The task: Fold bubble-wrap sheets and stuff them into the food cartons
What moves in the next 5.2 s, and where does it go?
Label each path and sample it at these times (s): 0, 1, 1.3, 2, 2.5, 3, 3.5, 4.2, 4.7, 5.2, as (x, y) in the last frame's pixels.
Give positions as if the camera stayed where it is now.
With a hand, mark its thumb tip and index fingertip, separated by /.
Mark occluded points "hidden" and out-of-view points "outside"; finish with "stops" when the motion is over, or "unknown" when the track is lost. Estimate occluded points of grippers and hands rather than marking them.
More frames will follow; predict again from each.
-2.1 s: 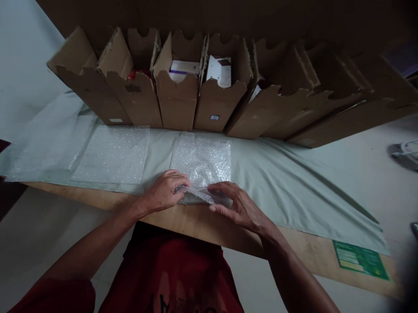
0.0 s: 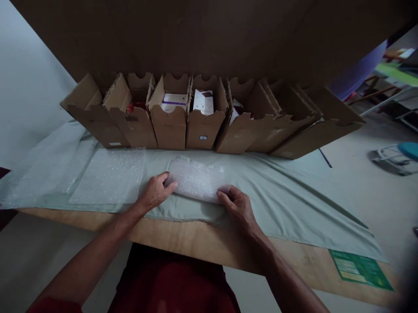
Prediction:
bubble-wrap sheet: (198, 180) (200, 179) (199, 179) (197, 180) (198, 178) (198, 180) (198, 178) (199, 187) (184, 195) (179, 196)
left hand: (175, 183)/(167, 186) (172, 178)/(171, 183) (173, 178)/(172, 179) (176, 180)/(178, 167) (197, 195)/(199, 181) (191, 197)/(194, 182) (191, 197)/(194, 183) (180, 198)/(191, 190) (180, 215)/(186, 210) (171, 214)/(174, 213)
right hand: (218, 192)/(221, 198) (219, 190)/(221, 178) (219, 191)/(223, 177) (216, 195)/(209, 187) (214, 195)/(208, 188) (211, 201)/(207, 191) (215, 195)/(208, 192) (219, 206)/(208, 202) (200, 213)/(192, 215) (198, 211)/(194, 211)

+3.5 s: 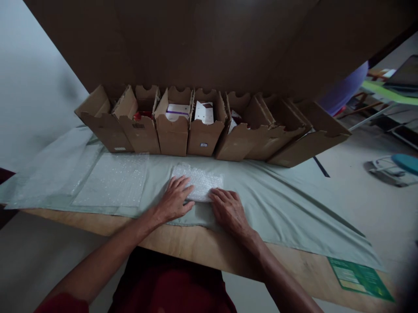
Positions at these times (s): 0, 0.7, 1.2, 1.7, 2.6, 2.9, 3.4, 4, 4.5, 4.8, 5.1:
bubble-wrap sheet: (198, 183) (199, 191) (185, 199) (180, 200) stops
left hand: (192, 202)/(194, 188) (180, 202)/(191, 195) (180, 219)/(187, 213) (172, 217)/(175, 217) (164, 214)/(165, 220) (164, 213)/(165, 219) (164, 211)/(162, 217) (164, 212)/(164, 216) (164, 211)/(163, 215) (165, 211)/(166, 213) (166, 209)/(167, 211)
right hand: (214, 200)/(207, 197) (218, 210)/(208, 207) (200, 216)/(192, 218) (198, 215)/(194, 215) (190, 212)/(196, 216) (191, 209)/(202, 215) (189, 207)/(197, 214) stops

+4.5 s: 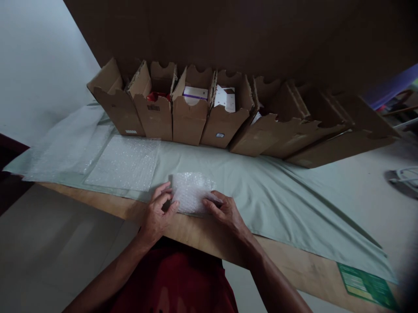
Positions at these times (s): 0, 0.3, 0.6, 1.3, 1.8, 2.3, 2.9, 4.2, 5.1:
left hand: (175, 200)/(174, 203) (175, 199)/(176, 202) (177, 198)/(178, 200) (178, 199)/(177, 201) (178, 199)/(178, 201) (178, 199)/(178, 202) (178, 198)/(178, 202) (178, 196)/(176, 204) (184, 208)/(185, 197)
right hand: (204, 199)/(212, 208) (204, 199)/(211, 208) (204, 199)/(209, 207) (204, 199)/(209, 208) (204, 199)/(208, 207) (203, 198)/(209, 206) (204, 198)/(208, 206) (204, 199)/(206, 205) (203, 204)/(197, 200)

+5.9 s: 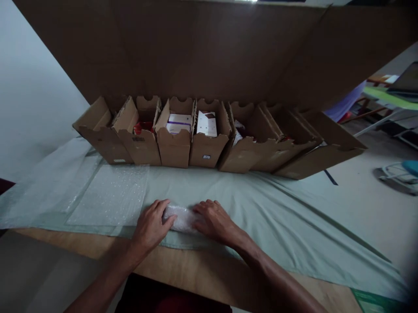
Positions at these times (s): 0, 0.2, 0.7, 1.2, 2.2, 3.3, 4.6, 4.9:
bubble-wrap sheet: (182, 218) (184, 218) (204, 225) (232, 226) (284, 248) (262, 189) (193, 215) (191, 217)
cardboard carton with white and brown box: (208, 136) (208, 136) (208, 136) (208, 136) (210, 163) (197, 216) (200, 188) (201, 189)
left hand: (169, 213)/(171, 202) (172, 213)/(171, 199) (191, 211)/(196, 193) (231, 180)/(245, 167) (198, 183)/(209, 183) (188, 201)/(198, 202) (171, 226)/(179, 223) (170, 227)/(180, 225)
right hand: (195, 224)/(192, 215) (200, 225)/(198, 222) (215, 231)/(212, 202) (233, 220)/(228, 226) (283, 231)/(271, 236) (266, 223)/(257, 136) (204, 213)/(204, 209) (199, 218)/(214, 222)

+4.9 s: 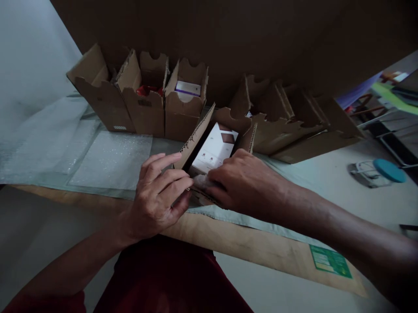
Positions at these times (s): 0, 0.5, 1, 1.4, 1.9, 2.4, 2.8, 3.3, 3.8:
bubble-wrap sheet: (202, 183) (183, 182) (183, 182) (183, 182) (191, 159) (214, 140) (182, 140) (201, 179) (212, 184)
cardboard carton with white and brown box: (214, 158) (214, 159) (219, 171) (222, 172) (226, 165) (264, 156) (226, 144) (231, 170) (209, 161)
left hand: (185, 188)/(196, 186) (181, 202)/(175, 180) (185, 207)/(163, 170) (179, 204)/(171, 174) (186, 187)/(185, 169) (200, 174)/(196, 141) (176, 175)/(167, 142) (198, 210)/(189, 182) (197, 227)/(209, 206)
right hand: (210, 184)/(223, 188) (268, 150)/(261, 139) (254, 187)/(245, 190) (276, 205)/(287, 183) (259, 189)/(259, 178) (283, 189)/(290, 171) (264, 178)/(269, 159) (265, 188)/(265, 168) (246, 150)/(241, 133)

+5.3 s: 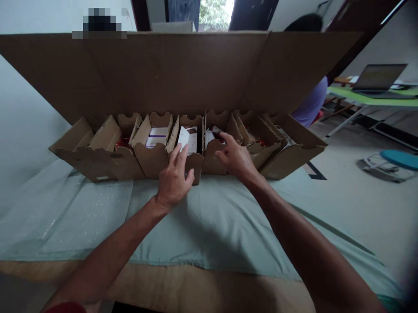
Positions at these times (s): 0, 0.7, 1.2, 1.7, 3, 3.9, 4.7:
bubble-wrap sheet: (91, 217) (91, 217) (86, 213) (92, 214) (183, 242) stops
left hand: (189, 168)/(190, 147) (194, 150)/(197, 150) (132, 214)/(128, 206) (111, 227)/(117, 226) (176, 235)/(180, 214) (164, 220)/(163, 202) (174, 240)/(179, 213)
right hand: (217, 152)/(215, 137) (224, 154)/(222, 153) (205, 207)/(202, 206) (183, 213)/(184, 211) (185, 233)/(183, 212) (207, 223)/(206, 207) (207, 244)/(203, 224)

